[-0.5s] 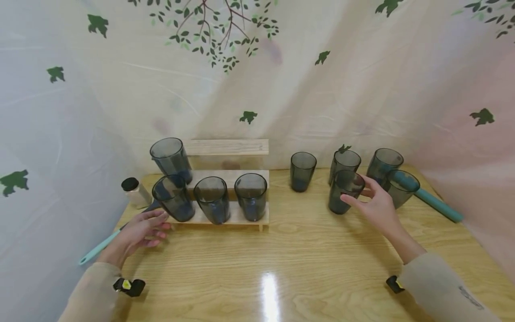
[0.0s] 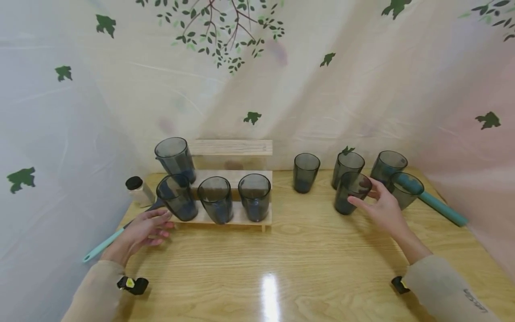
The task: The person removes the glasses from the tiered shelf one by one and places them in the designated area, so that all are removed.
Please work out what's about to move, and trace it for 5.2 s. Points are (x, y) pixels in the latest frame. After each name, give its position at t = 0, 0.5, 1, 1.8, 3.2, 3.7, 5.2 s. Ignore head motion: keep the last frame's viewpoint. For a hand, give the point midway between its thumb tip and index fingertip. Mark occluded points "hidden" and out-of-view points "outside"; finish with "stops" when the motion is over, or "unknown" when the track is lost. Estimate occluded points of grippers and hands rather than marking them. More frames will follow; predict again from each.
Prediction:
smoky gray glass: (175, 160) (175, 160) (175, 160) (175, 160) (174, 158) (175, 158) (297, 167)
right hand: (359, 188) (361, 188) (363, 182) (287, 165) (174, 149) (174, 150) (298, 157)

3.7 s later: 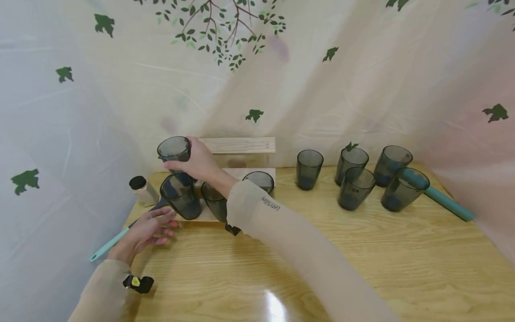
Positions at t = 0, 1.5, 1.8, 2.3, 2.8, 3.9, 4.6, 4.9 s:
smoky gray glass: (177, 157) (300, 165) (312, 182) (314, 194) stops
right hand: (176, 150) (301, 154) (314, 175) (316, 187) (317, 188) (318, 185) (274, 184) (266, 186)

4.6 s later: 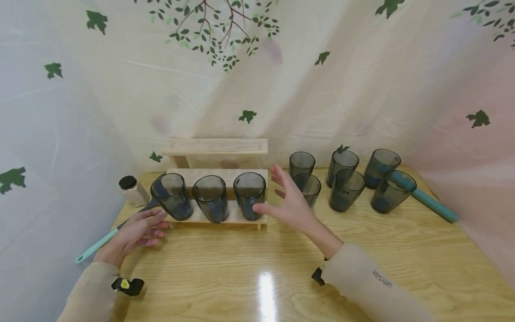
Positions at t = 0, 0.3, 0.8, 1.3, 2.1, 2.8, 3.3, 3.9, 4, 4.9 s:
smoky gray glass: (250, 196) (250, 196) (250, 196) (261, 197) (360, 211) (395, 214) stops
right hand: (265, 184) (258, 186) (253, 190) (265, 190) (366, 205) (404, 211) (405, 210) (387, 196) (367, 193) (214, 193)

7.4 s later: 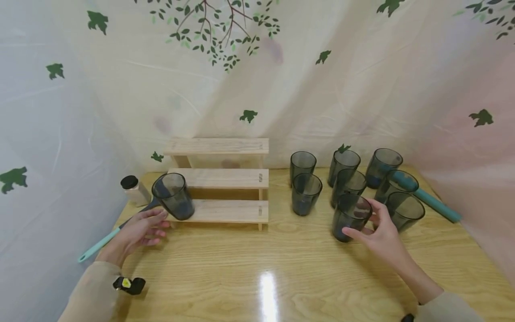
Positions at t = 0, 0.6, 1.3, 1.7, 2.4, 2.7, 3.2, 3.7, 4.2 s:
smoky gray glass: (174, 196) (174, 196) (174, 196) (174, 196) (174, 194) (173, 195) (176, 197) (229, 203) (285, 212)
right hand: (357, 213) (358, 213) (297, 196) (203, 188) (179, 192) (177, 194) (176, 194) (231, 198) (288, 207)

